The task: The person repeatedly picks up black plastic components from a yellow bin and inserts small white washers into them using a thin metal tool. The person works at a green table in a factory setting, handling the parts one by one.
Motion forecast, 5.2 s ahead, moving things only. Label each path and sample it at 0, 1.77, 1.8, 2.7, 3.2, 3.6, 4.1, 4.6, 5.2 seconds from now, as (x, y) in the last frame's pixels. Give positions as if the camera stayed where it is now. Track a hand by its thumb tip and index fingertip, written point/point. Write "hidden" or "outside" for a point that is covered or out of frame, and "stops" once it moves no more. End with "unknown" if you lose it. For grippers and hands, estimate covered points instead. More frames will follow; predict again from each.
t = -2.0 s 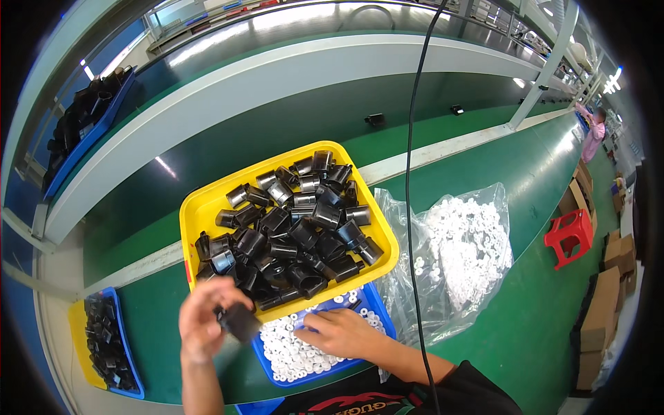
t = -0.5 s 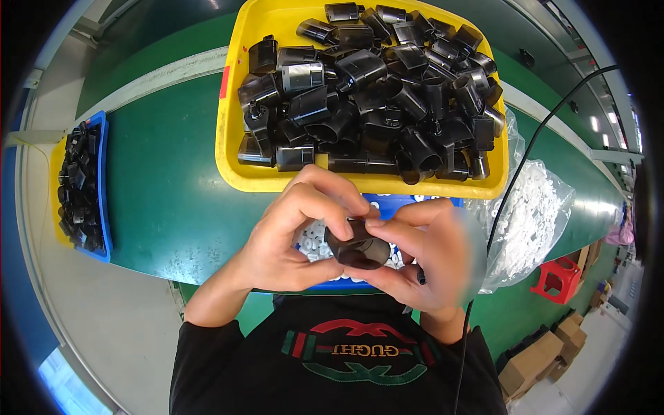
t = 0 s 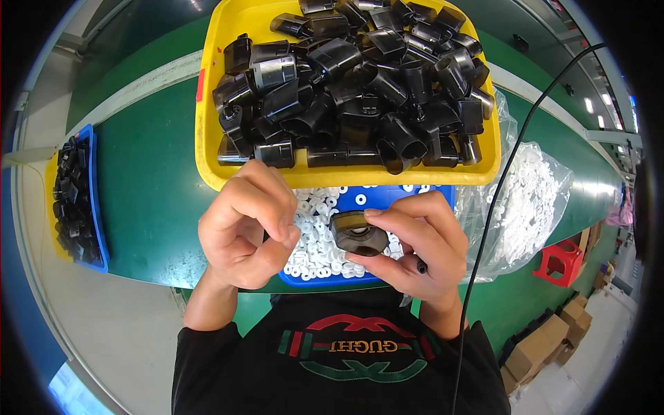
black plastic component: (359, 233) (320, 264) (320, 264) (274, 238) (176, 17) (222, 4) hidden hidden hidden
black plastic component: hidden hidden hidden hidden hidden (279, 35) (279, 35) (279, 25) (266, 10)
thin black rod tool: (420, 266) (335, 265) (333, 265) (375, 246) (420, 203) (415, 202) (418, 199) (432, 234) (440, 325)
left hand: (297, 229)/(276, 226) (339, 291)/(350, 253) (340, 290)/(349, 253) (292, 247)/(292, 219) (189, 16)/(171, 12) (220, 13)/outside (271, 37)/(302, 17) (289, 41)/(297, 13) (274, 27)/(284, 7)
right hand: (352, 254)/(367, 212) (361, 345)/(399, 325) (360, 345)/(397, 323) (378, 235)/(370, 219) (352, 210)/(339, 185) (343, 212)/(349, 200) (355, 208)/(359, 203) (353, 287)/(359, 285) (340, 392)/(357, 395)

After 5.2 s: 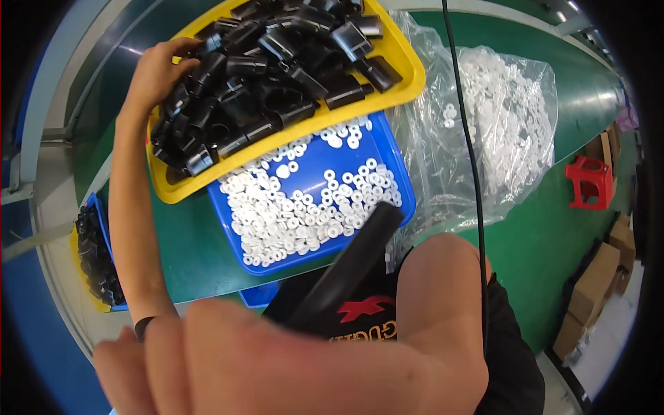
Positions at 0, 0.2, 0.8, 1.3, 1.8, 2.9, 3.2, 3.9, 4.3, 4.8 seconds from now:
black plastic component: (189, 50) (207, 41) (162, 68) (184, 187) (279, 205) (287, 200) (280, 215) (267, 230) (280, 236) (279, 237)
thin black rod tool: (342, 272) (504, 241) (348, 245) (335, 193) (295, 241) (330, 208) (328, 226) (234, 218) (188, 201) (193, 210)
left hand: (194, 62)/(196, 42) (211, 47)/(214, 27) (156, 73)/(141, 41) (161, 217)/(163, 155) (254, 214)/(231, 179) (190, 199)/(170, 195) (244, 236)/(214, 174) (262, 221)/(259, 204) (277, 225)/(267, 207) (284, 237)/(263, 210)
right hand: (206, 335)/(196, 329) (219, 332)/(202, 321) (177, 303)/(148, 277) (296, 315)/(242, 288) (259, 247)/(211, 217) (291, 218)/(257, 168) (289, 230)/(253, 182) (219, 304)/(333, 330) (174, 274)/(213, 254) (187, 275)/(216, 259)

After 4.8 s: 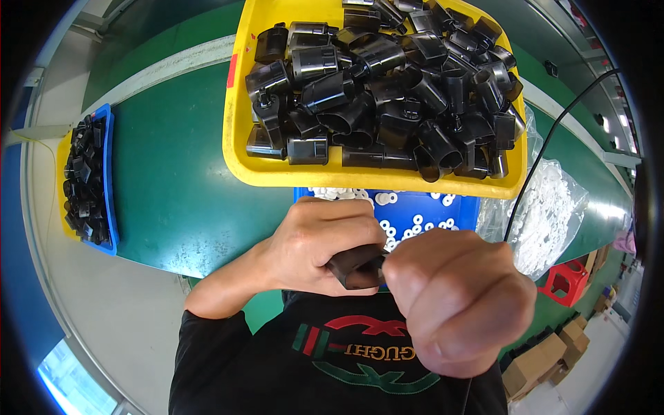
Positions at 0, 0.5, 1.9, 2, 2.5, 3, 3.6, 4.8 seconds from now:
black plastic component: (358, 266) (347, 255) (231, 1) outside hidden hidden hidden hidden
black plastic component: hidden hidden hidden hidden (366, 12) (345, 16) (338, 35) (388, 245)
thin black rod tool: (380, 268) (465, 325) (463, 222) (462, 223) (452, 217) (451, 215) (466, 221) (442, 284)
left hand: (374, 273)/(373, 247) (368, 264)/(365, 241) (243, 5)/outside (244, 5)/outside (365, 8)/outside (335, 14)/outside (338, 56)/(333, 13) (370, 273)/(374, 231)
right hand: (391, 356)/(436, 342) (382, 328)/(406, 322) (402, 211)/(402, 190) (400, 213)/(402, 202) (392, 214)/(397, 208) (392, 212)/(399, 212) (397, 222)/(404, 213) (385, 268)/(410, 222)

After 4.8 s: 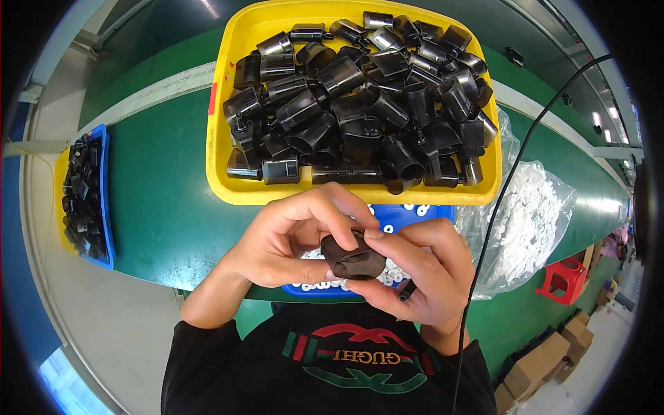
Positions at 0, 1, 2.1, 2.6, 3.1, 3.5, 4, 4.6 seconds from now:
black plastic component: (353, 255) (336, 258) (328, 247) (247, 232) (182, 21) (221, 23) (231, 13) hidden
black plastic component: (274, 45) (274, 45) (274, 45) (274, 45) (274, 45) (274, 45) (275, 47) (308, 187)
thin black rod tool: (407, 290) (402, 278) (335, 247) (441, 226) (425, 221) (421, 220) (419, 222) hidden
left hand: (337, 281)/(338, 243) (354, 270)/(352, 249) (352, 262)/(342, 237) (289, 222)/(266, 218) (189, 15)/(188, 21) (231, 27)/(222, 15) (275, 63)/(270, 38) (308, 220)/(296, 152)
right hand: (353, 277)/(369, 233) (462, 369)/(495, 345) (360, 294)/(395, 302) (374, 248)/(370, 235) (356, 227)/(357, 216) (354, 228)/(357, 216) (356, 242)/(356, 232) (369, 236)/(374, 236)

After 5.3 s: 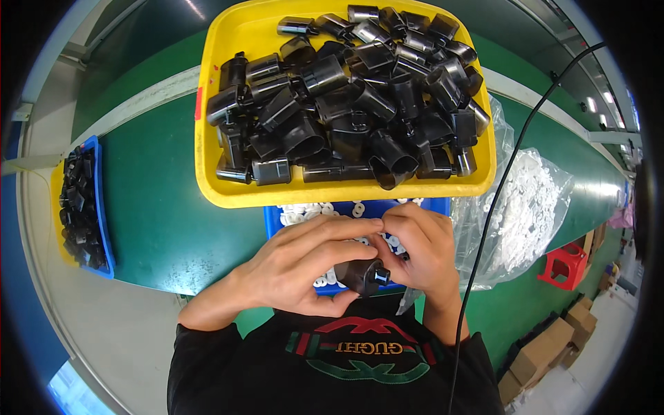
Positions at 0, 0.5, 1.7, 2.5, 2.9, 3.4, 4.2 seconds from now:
black plastic component: (361, 275) (357, 252) (323, 254) (343, 273) (335, 277) (324, 265) (330, 271)
thin black rod tool: hidden (441, 272) (441, 291) (419, 300) (410, 314) (401, 286) (329, 276)
small white washer: hidden (400, 252) (383, 272) hidden hidden hidden hidden
left hand: (352, 288)/(370, 248) (344, 273)/(367, 218) (279, 284)/(326, 227) (277, 270)/(328, 219) (337, 274)/(359, 226) (346, 268)/(340, 257) (349, 286)/(347, 259)
right hand: (374, 233)/(383, 227) (390, 255)/(397, 236) (372, 281)/(380, 256) (348, 293)/(359, 253) (343, 296)/(350, 259) (529, 340)/(522, 332) (351, 329)/(393, 332)

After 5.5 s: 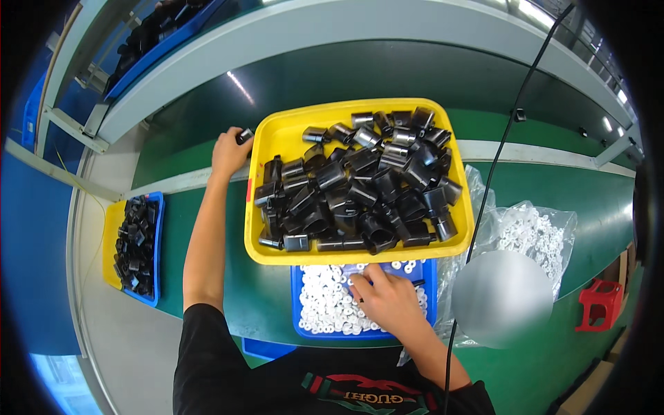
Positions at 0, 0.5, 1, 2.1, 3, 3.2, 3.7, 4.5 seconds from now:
black plastic component: (244, 136) (258, 123) hidden hidden hidden hidden hidden hidden
black plastic component: (316, 135) (316, 135) (300, 138) (342, 297) (338, 317) (339, 319) (351, 317) (340, 309)
thin black rod tool: (416, 283) (390, 293) (391, 294) (389, 326) (378, 305) (362, 295) (345, 302) (333, 299)
left hand: (253, 139)/(239, 131) (300, 134)/(316, 114) (300, 146)/(305, 116) (344, 316)/(325, 285) (355, 318)/(360, 299) (355, 319)/(354, 308) (359, 325)/(358, 304) (353, 316)/(345, 300)
right hand: (357, 291)/(361, 281) (360, 294)/(364, 293) (360, 295)/(358, 289) (344, 328)/(353, 296) (349, 346)/(347, 306) (399, 319)/(385, 286) (350, 352)/(379, 351) (342, 326)/(374, 335)

